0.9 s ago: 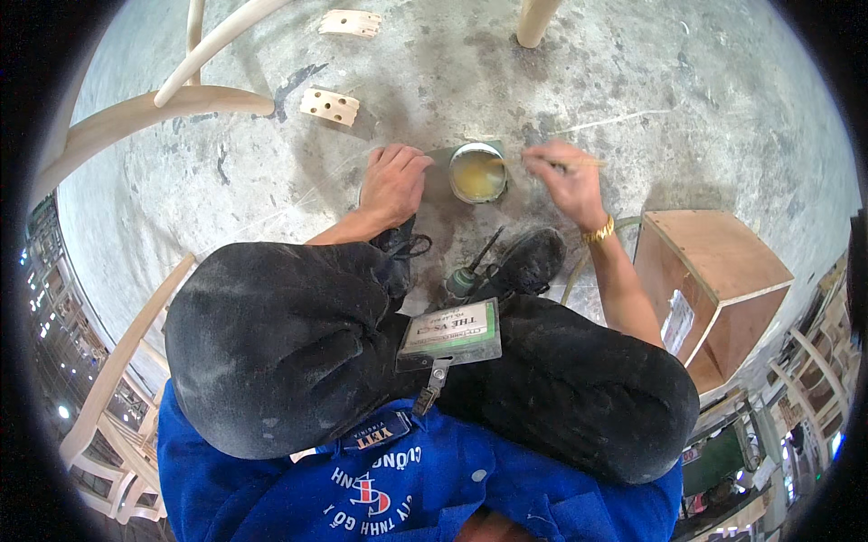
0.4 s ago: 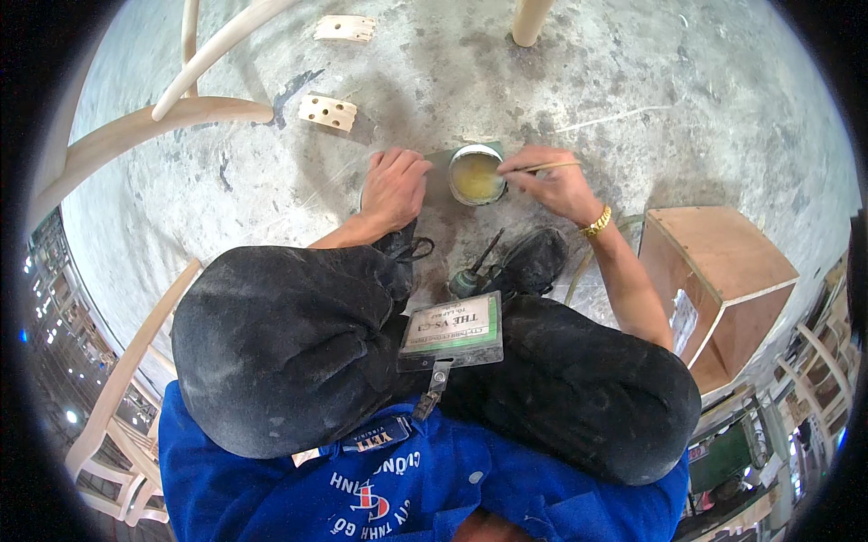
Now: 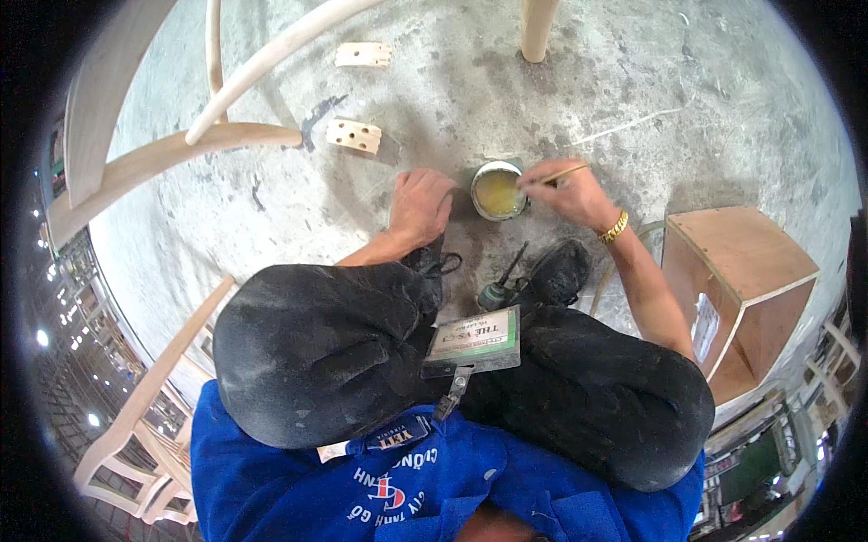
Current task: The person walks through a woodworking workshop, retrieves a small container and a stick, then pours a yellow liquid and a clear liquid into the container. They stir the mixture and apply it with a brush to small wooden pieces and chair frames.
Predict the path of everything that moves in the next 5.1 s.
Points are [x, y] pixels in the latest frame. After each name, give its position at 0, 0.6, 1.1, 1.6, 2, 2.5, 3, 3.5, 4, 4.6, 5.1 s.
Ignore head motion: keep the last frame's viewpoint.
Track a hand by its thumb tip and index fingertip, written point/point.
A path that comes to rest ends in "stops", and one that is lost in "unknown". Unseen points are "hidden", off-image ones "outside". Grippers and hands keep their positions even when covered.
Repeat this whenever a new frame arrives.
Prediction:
thin wooden glue stick: [545, 179] [550, 191] [570, 189] [669, 186] [643, 197] [633, 210] [666, 213] [641, 217] [638, 177] [559, 185] [577, 178]
notched wooden block with holes: [354, 135] [361, 133] [457, 96] [562, 166] [559, 165] [555, 165] [549, 139] [545, 143] [484, 98] [441, 104] [441, 104]
notched wooden block with holes: [364, 56] [364, 56] [364, 56] [364, 56] [364, 56] [364, 56] [364, 56] [364, 56] [364, 56] [361, 59] [464, 127]
left hand: [447, 195]/[453, 182] [370, 147]/[376, 114] [453, 123]/[454, 74] [555, 206]/[569, 125] [551, 208]/[568, 126] [544, 207]/[563, 125] [524, 178]/[525, 87] [498, 169]/[522, 78] [477, 127]/[471, 67] [356, 74]/[367, 37] [454, 152]/[460, 103]
right hand: [532, 178]/[529, 172] [542, 190]/[540, 184] [574, 186]/[576, 182] [698, 189]/[700, 184] [647, 213]/[671, 227] [643, 224]/[664, 240] [677, 236]/[701, 245] [654, 237]/[671, 261] [642, 188]/[644, 183] [550, 188]/[548, 186] [587, 177]/[582, 172]

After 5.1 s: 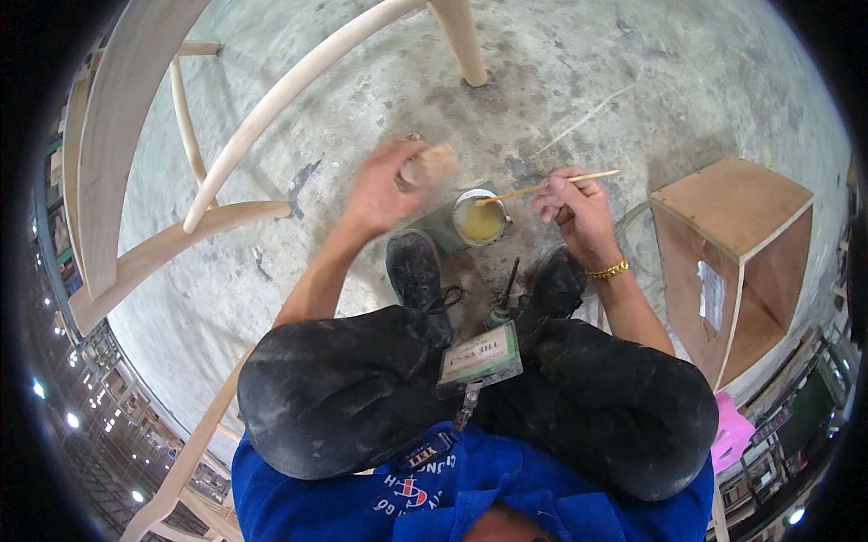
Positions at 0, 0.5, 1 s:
thin wooden glue stick: [547, 186] [576, 188] [576, 211]
notched wooden block with holes: [430, 167] [473, 194] [473, 199]
left hand: [428, 191]/[422, 145] [462, 218]/[475, 164] [457, 226]/[478, 169]
right hand: [555, 182]/[550, 179] [582, 190]/[588, 188] [584, 217]/[596, 224]

